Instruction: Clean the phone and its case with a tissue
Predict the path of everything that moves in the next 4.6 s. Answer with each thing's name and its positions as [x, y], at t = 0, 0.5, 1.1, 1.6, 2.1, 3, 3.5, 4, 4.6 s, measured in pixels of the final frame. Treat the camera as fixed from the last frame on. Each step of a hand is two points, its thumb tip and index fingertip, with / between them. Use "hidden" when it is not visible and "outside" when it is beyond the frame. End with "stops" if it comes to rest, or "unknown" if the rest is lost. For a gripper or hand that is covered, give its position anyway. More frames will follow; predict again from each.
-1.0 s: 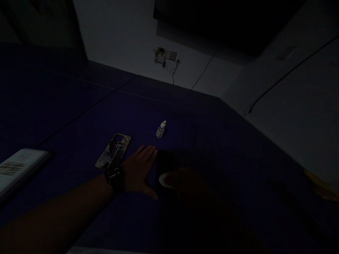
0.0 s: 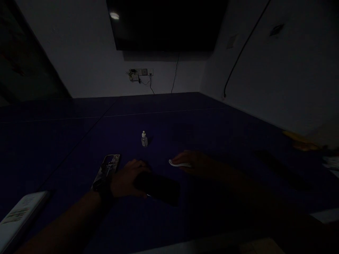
dark smartphone: [157, 188] [157, 179] stops
white tissue: [177, 164] [175, 173] [175, 177] [174, 170] [172, 178] [170, 170] [171, 173] [170, 171] [171, 178]
left hand: [147, 201]/[152, 175] [149, 194]/[148, 172] [149, 195]/[148, 174] [148, 195]/[148, 173] [150, 195]/[148, 174] stops
right hand: [180, 169]/[170, 165] [184, 180]/[169, 174] [185, 183]/[170, 179] [184, 178]/[169, 173] [181, 185]/[166, 182] [180, 177]/[165, 173] [179, 179]/[164, 177] [181, 179]/[165, 176] [181, 181]/[165, 180]

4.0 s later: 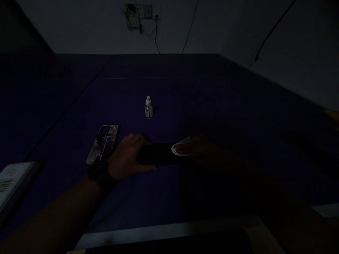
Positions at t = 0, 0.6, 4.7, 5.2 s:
white tissue: [180, 147] [181, 155] hidden hidden
left hand: [156, 170]/[152, 148] [157, 169]/[152, 148] [184, 143]/[179, 140] unknown

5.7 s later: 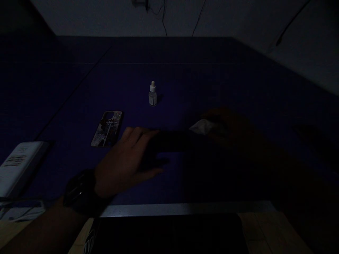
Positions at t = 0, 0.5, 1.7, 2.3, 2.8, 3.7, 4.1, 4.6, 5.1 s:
dark smartphone: [169, 141] [162, 142] [162, 143] [162, 143] [163, 143] stops
white tissue: [202, 127] [184, 140] [177, 143] [174, 145] [171, 146] [169, 133] [166, 134] [163, 148] [164, 147]
left hand: [161, 169]/[163, 138] [154, 153]/[155, 133] [155, 153]/[155, 132] [155, 154]/[155, 133] [155, 154]/[155, 134] [155, 154]/[155, 133] [155, 154]/[155, 133] [155, 154]/[155, 133] [154, 157]/[153, 134]
right hand: [199, 130]/[196, 122] [188, 151]/[181, 140] [187, 147]/[172, 141] [184, 149]/[167, 142] [181, 149]/[165, 142] [178, 144]/[161, 136] [176, 144]/[159, 137] [174, 151]/[156, 148] [174, 151]/[156, 146]

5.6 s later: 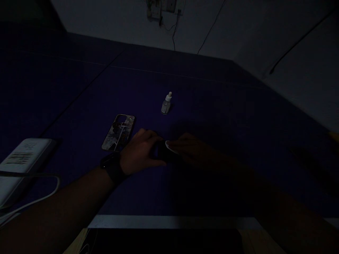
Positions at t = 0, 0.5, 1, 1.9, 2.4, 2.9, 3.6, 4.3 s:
white tissue: [171, 147] [167, 148] [165, 159] [178, 145] [186, 156] [194, 156] [198, 155] [202, 153]
right hand: [181, 156]/[165, 149] [177, 155]/[159, 150] [174, 162]/[157, 159] [187, 155]/[171, 149] [195, 160]/[179, 155] [201, 162]/[187, 159] [203, 161]/[191, 157] [199, 167]/[192, 145]

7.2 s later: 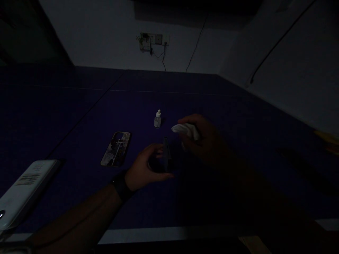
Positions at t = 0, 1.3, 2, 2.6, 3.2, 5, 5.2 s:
dark smartphone: [164, 157] [165, 162] [165, 163] [165, 164] [168, 162] [167, 175] [168, 177]
white tissue: [185, 131] [180, 147] [177, 147] [175, 150] [180, 147] [183, 162] [183, 162]
left hand: [174, 178]/[167, 149] [177, 182]/[172, 151] [177, 184]/[174, 152] [178, 185]/[174, 154] [177, 185]/[174, 153] [176, 216]/[172, 144] [172, 219]/[165, 141]
right hand: [178, 135]/[177, 127] [186, 155]/[169, 152] [187, 158]/[169, 155] [189, 165]/[171, 163] [189, 155]/[170, 148] [170, 143]/[170, 150] unknown

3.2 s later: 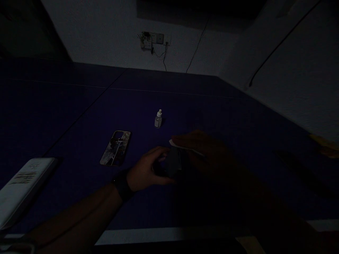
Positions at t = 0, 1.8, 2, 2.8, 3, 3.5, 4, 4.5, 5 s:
dark smartphone: [169, 163] [168, 175] [168, 178] [167, 179] [167, 177] [166, 175] [166, 175] [165, 175] [164, 177]
white tissue: [183, 147] [184, 163] [184, 162] [183, 161] [180, 158] [169, 183] [169, 195] [169, 192] [169, 163]
left hand: [178, 186]/[175, 154] [176, 217]/[174, 144] [172, 220]/[167, 142] [167, 217]/[174, 146] [168, 215]/[168, 142] [166, 215]/[168, 143] [166, 214]/[170, 144] stops
right hand: [191, 156]/[173, 149] [172, 144]/[171, 150] unknown

